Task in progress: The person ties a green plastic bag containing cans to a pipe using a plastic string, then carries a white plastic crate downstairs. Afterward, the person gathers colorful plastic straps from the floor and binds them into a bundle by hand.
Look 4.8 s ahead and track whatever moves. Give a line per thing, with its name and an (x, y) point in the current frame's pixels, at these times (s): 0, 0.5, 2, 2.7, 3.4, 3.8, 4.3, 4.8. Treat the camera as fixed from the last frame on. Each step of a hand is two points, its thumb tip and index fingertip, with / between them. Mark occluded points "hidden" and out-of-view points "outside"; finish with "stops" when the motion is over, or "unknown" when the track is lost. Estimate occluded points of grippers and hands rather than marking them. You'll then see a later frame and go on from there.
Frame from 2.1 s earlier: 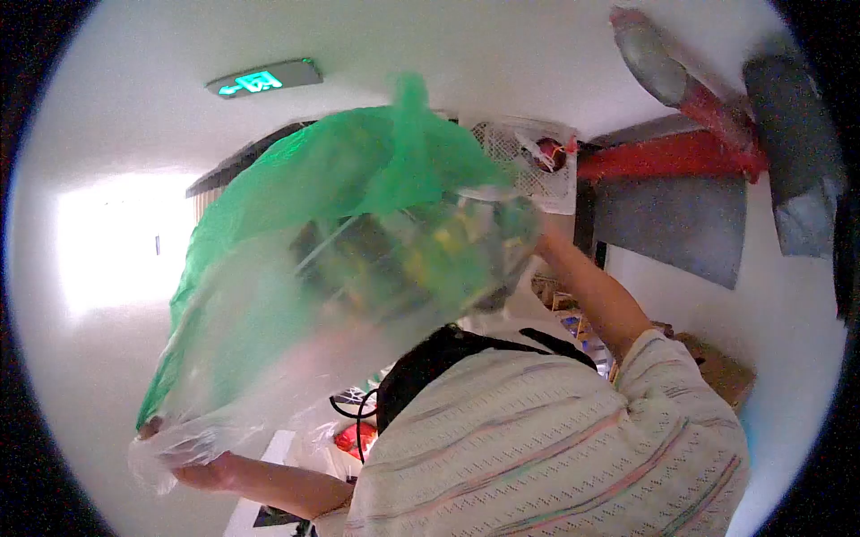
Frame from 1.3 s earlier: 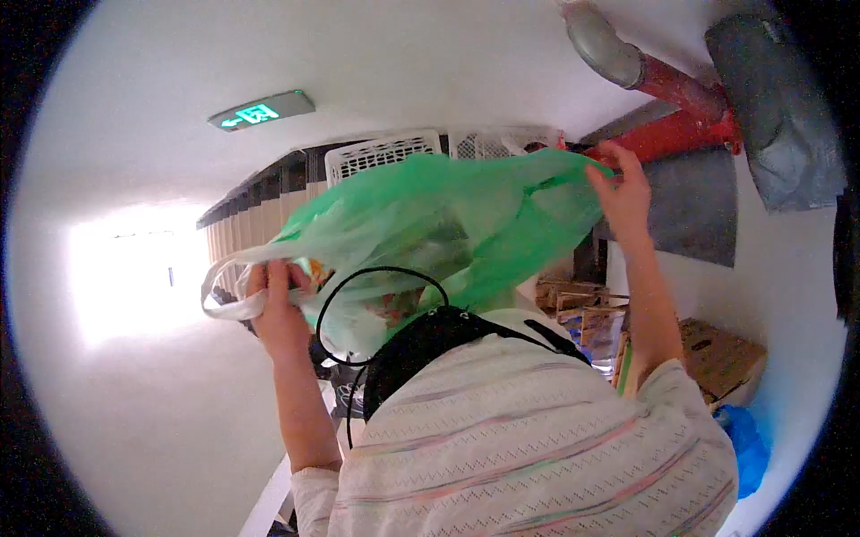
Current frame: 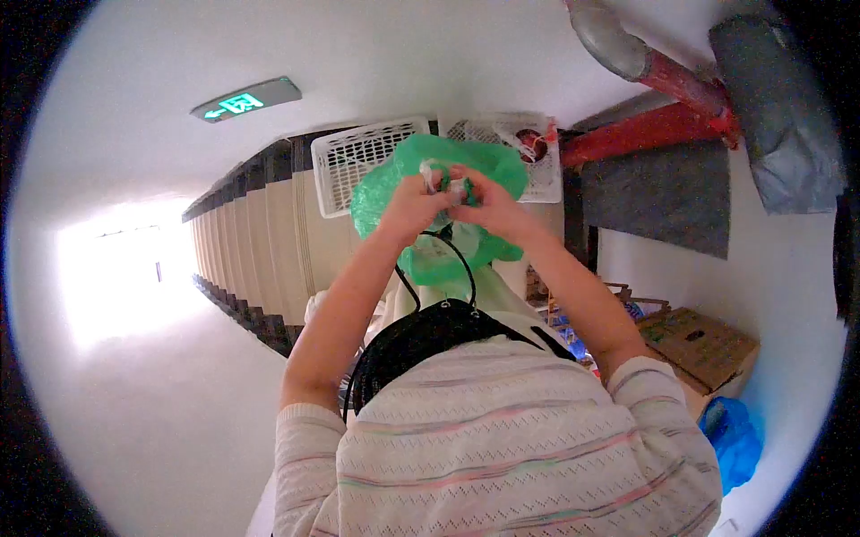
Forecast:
green plastic bag with cans in a clear inner bag: (437, 215) (448, 184) (476, 169) (471, 163) (467, 165) (477, 162) (512, 157) (529, 152)
left hand: (452, 200)/(454, 187) (306, 194)/(315, 186) (367, 174)/(364, 170) (319, 161)/(320, 140) (329, 172)/(335, 136) (343, 153)/(345, 142) (376, 121)/(370, 120) (392, 102)/(385, 101)
right hand: (457, 206)/(454, 166) (610, 150)/(609, 125) (612, 147)/(613, 135) (623, 142)/(630, 136) (604, 146)/(613, 143) (624, 140)/(635, 139) (634, 148)/(641, 146) (638, 141)/(640, 142)

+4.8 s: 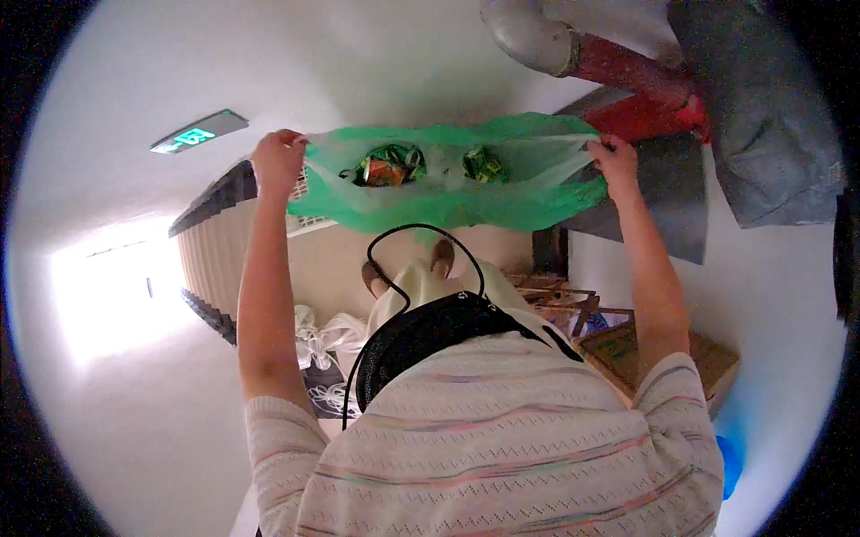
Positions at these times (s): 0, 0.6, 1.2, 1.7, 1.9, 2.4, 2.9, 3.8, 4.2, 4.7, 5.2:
green plastic bag with cans in a clear inner bag: (450, 175) (431, 176) (433, 176) (444, 170) (447, 166) (456, 161) (450, 165) (454, 177) (453, 171) (459, 168) (450, 175)
left hand: (300, 142)/(296, 140) (313, 147)/(308, 147) (309, 162)/(305, 147) (275, 117)/(274, 103) (276, 89)/(275, 76) (327, 89)/(325, 75) (362, 113)/(359, 88) (358, 150)/(370, 118) (346, 145)/(363, 128) (357, 125)/(378, 116) (427, 112)/(436, 97)
right hand: (588, 145)/(592, 145) (562, 147)/(560, 148) (567, 145)/(570, 136) (613, 120)/(618, 106) (629, 111)/(632, 97) (615, 115)/(616, 102) (595, 133)/(619, 106) (565, 147)/(583, 124) (548, 131)/(554, 107) (562, 121)/(564, 97) (450, 84)/(447, 51)

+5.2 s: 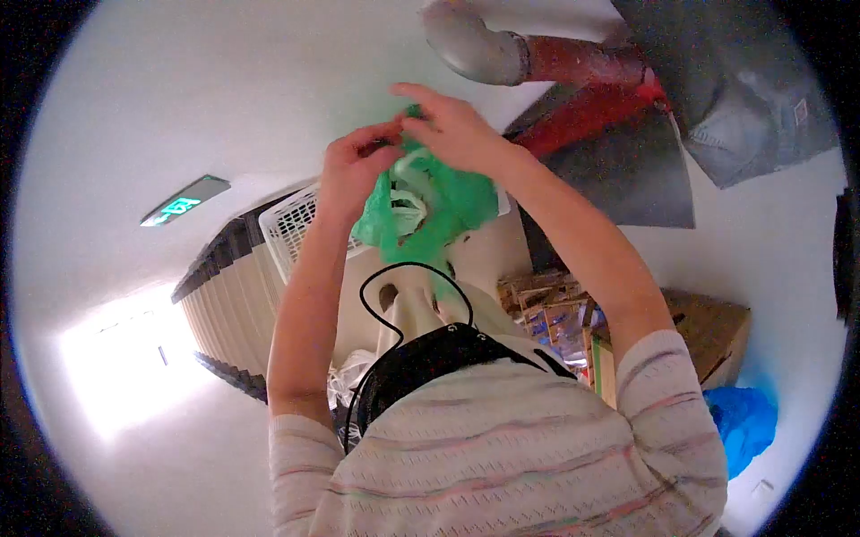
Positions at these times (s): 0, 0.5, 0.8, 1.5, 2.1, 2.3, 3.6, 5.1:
green plastic bag with cans in a clear inner bag: (430, 201) (411, 197) (372, 208) (303, 241) (283, 235) (288, 232) (295, 238) (295, 238)
red plastic string: hidden hidden (482, 147) (482, 147) (482, 147) (482, 147) (482, 147) (480, 198)
left hand: (392, 153)/(398, 136) (327, 153)/(336, 155) (240, 202)/(251, 192) (174, 243)/(182, 241) (154, 255)/(160, 252) (175, 243)/(178, 241) (439, 297)/(439, 292) (439, 283)/(439, 279)
right hand: (408, 123)/(399, 91) (458, 139)/(442, 115) (539, 240)/(534, 234) (535, 275)/(533, 271) (527, 278)/(525, 272) (521, 282)/(520, 278) (479, 192)/(479, 195) (471, 191)/(473, 190)

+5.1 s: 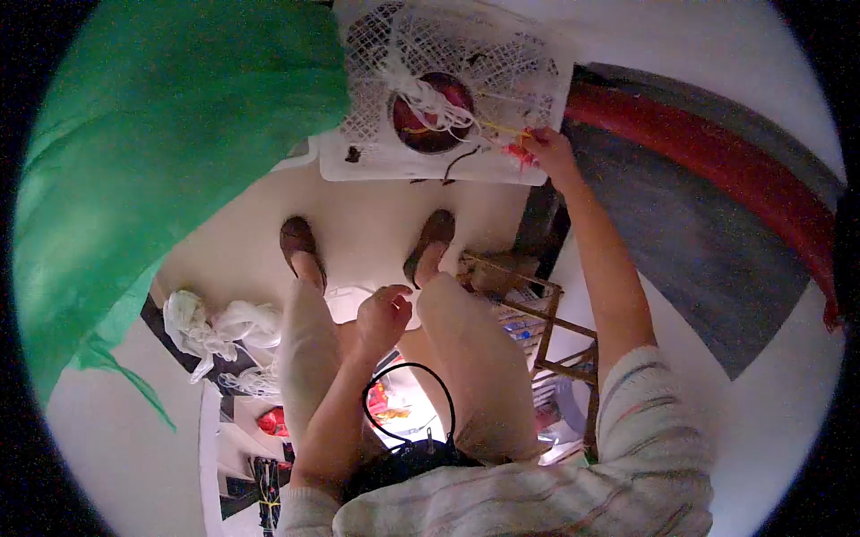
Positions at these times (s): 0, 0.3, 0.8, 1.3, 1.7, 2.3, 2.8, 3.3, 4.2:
red plastic string: (523, 152) (547, 218) (436, 340) (340, 389) (318, 521) outside hidden hidden hidden
long yellow plastic string: (500, 130) (506, 262) (407, 302) (344, 314) (312, 378) (239, 448) (224, 471) hidden hidden
short yellow plastic string: hidden (515, 156) (449, 269) (530, 346) hidden hidden hidden hidden hidden
left hand: (405, 304)/(407, 292) (416, 302)/(419, 290) (425, 348)/(424, 323) (353, 404)/(344, 378) outside/(326, 524) (168, 469)/(160, 443) (163, 468)/(159, 451) (165, 500)/(149, 479) unknown
right hand: (523, 140)/(522, 136) (572, 198)/(560, 186) (476, 313)/(467, 296) (541, 360)/(532, 351) (452, 517)/(454, 477) unknown

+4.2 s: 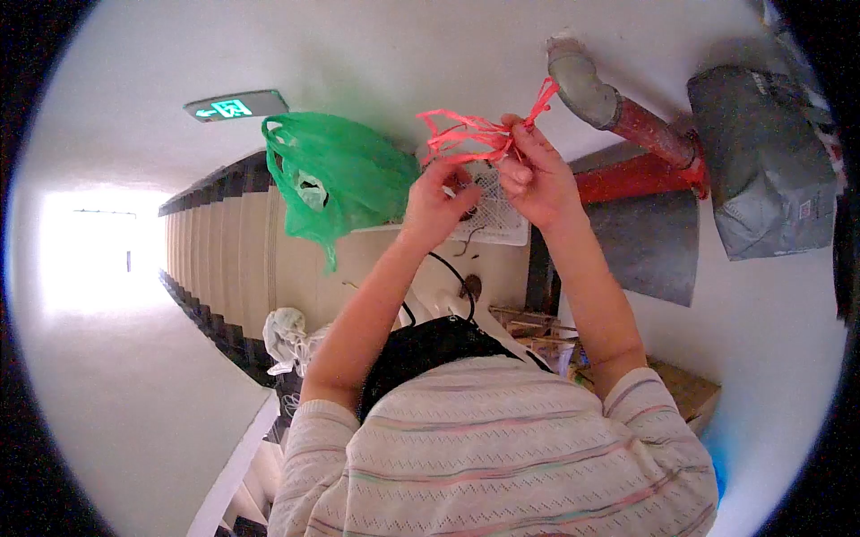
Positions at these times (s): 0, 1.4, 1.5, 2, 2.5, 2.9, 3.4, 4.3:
red plastic string: (484, 134) (501, 143) (504, 144) (467, 193) (461, 191) (467, 202) (468, 193) (474, 195)
left hand: (476, 193)/(470, 162) (431, 198)/(419, 193) (416, 201)/(405, 198) (335, 284)/(332, 272) (456, 209)/(451, 207) (450, 206)/(449, 208) (449, 201)/(445, 194) (440, 199)/(444, 195)
right hand: (525, 129)/(508, 119) (530, 139)/(515, 131) (529, 140)/(513, 130) (489, 197)/(468, 178) (480, 210)/(466, 190) (489, 202)/(481, 198) (492, 197)/(487, 207) (531, 173)/(528, 191)

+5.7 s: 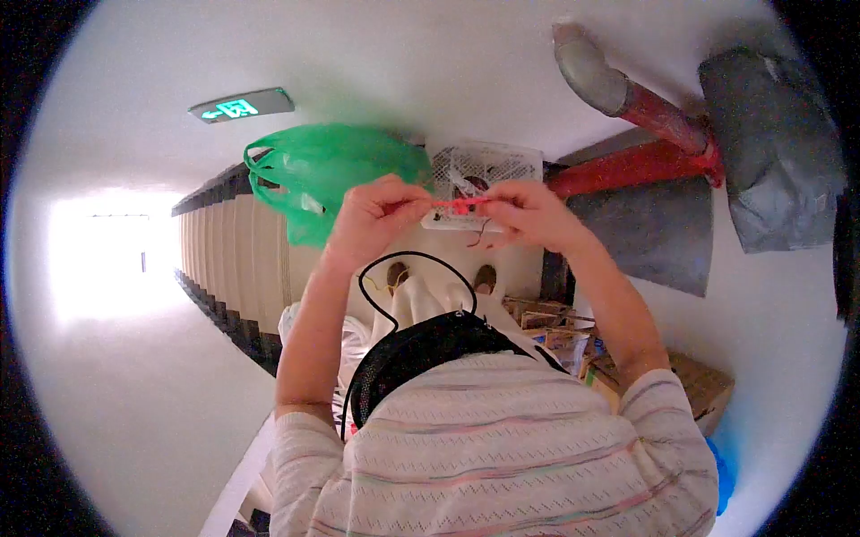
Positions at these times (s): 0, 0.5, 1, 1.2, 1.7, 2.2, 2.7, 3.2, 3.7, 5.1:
red plastic string: (461, 204) (434, 219) (476, 266) (474, 280) (436, 360) (425, 361) (342, 236) (319, 190) (326, 188) (357, 192)
left hand: (423, 211)/(429, 205) (393, 175)/(402, 159) (454, 272)/(449, 271) (439, 292)/(432, 292) (390, 388)/(382, 386) (355, 386)/(349, 384) (241, 290)/(244, 286) (216, 264)/(219, 252) (221, 250)/(224, 242) (165, 262)/(169, 257)
right hand: (484, 218)/(473, 215) (485, 223)/(483, 224) (503, 274)/(501, 271) (522, 278)/(521, 279) (493, 338)/(491, 335) (500, 330)/(490, 337) (509, 169)/(506, 172) (517, 107)/(508, 99) (572, 77)/(552, 62) (582, 150)/(579, 149)

